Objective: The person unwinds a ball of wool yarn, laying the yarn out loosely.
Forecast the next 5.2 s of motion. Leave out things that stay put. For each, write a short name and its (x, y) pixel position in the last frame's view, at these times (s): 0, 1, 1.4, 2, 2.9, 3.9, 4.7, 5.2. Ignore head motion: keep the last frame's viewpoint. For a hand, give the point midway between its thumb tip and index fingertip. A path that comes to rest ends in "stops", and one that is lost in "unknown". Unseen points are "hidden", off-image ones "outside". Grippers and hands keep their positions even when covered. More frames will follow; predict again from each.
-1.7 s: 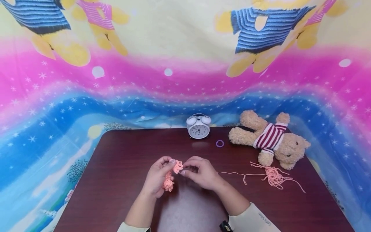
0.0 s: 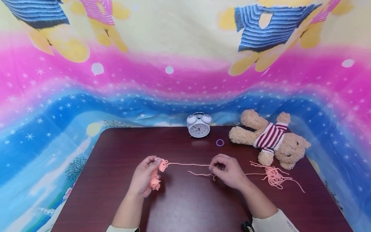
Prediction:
peach-pink wool yarn: (158, 174) (148, 175) (143, 175) (136, 175) (127, 176) (124, 175) (134, 172) (144, 168)
left hand: (157, 160) (147, 160) (142, 160) (135, 160) (126, 160) (123, 159) (131, 158) (141, 161)
right hand: (207, 168) (238, 162) (252, 162) (276, 165) (308, 170) (289, 175) (268, 165) (236, 164)

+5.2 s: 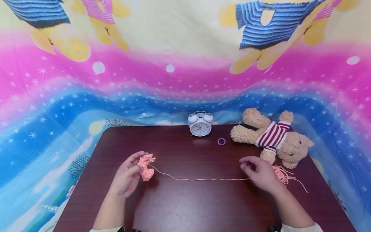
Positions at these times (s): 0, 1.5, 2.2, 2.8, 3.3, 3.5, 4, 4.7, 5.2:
peach-pink wool yarn: (146, 166) (165, 169) (163, 175) (164, 180) (160, 173) (159, 170) (149, 173) (136, 165) (125, 165)
left hand: (142, 160) (162, 161) (161, 166) (161, 170) (154, 168) (153, 167) (143, 163) (128, 157) (117, 158)
right hand: (238, 163) (173, 172) (190, 156) (205, 145) (227, 140) (235, 138) (257, 139) (293, 146) (309, 154)

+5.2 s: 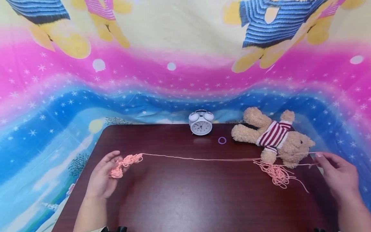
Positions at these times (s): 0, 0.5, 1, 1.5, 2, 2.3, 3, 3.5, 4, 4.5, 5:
peach-pink wool yarn: (125, 164) (109, 164) (88, 163) (93, 161) (105, 159) (112, 159) (126, 158) (139, 159) (148, 159) (156, 162) (164, 164)
left hand: (117, 156) (99, 158) (75, 160) (79, 158) (92, 155) (100, 154) (115, 153) (129, 153) (138, 154) (150, 155) (164, 160)
right hand: (311, 154) (321, 161) (320, 163) (300, 166) (288, 166) (284, 165) (262, 159) (233, 156) (207, 156) (186, 160) (174, 162)

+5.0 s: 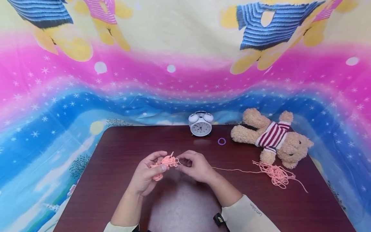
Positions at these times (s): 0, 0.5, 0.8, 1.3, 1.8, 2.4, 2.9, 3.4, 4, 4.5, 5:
peach-pink wool yarn: (165, 164) (165, 166) (163, 166) (164, 165) (161, 164) (152, 162) (146, 162) (140, 161) (132, 162) (122, 162) (103, 160)
left hand: (164, 160) (165, 166) (162, 164) (161, 161) (156, 160) (147, 158) (141, 158) (135, 157) (128, 158) (117, 158) (96, 156)
right hand: (175, 163) (175, 166) (176, 166) (172, 166) (178, 165) (199, 161) (218, 160) (237, 160) (264, 162) (287, 163) (305, 166)

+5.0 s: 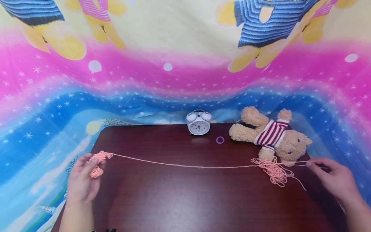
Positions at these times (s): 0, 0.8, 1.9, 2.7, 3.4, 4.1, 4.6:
peach-pink wool yarn: (99, 162) (82, 163) (105, 158) (129, 155) (144, 155) (160, 157) (169, 160)
left hand: (92, 157) (74, 158) (97, 151) (122, 147) (137, 147) (154, 151) (166, 158)
right hand: (304, 164) (323, 168) (287, 164) (264, 158) (231, 155) (197, 164) (178, 170)

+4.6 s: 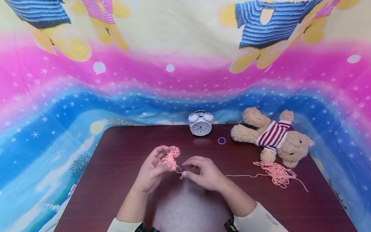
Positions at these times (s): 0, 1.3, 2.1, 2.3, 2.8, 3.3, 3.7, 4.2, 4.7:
peach-pink wool yarn: (170, 159) (171, 168) (166, 169) (160, 168) (156, 167) (147, 166) (138, 164) (132, 166) (128, 166)
left hand: (168, 157) (171, 165) (162, 163) (158, 162) (151, 161) (142, 159) (134, 158) (127, 158) (120, 156)
right hand: (180, 169) (196, 156) (223, 146) (231, 146) (252, 147) (272, 150) (287, 154) (301, 155) (310, 157)

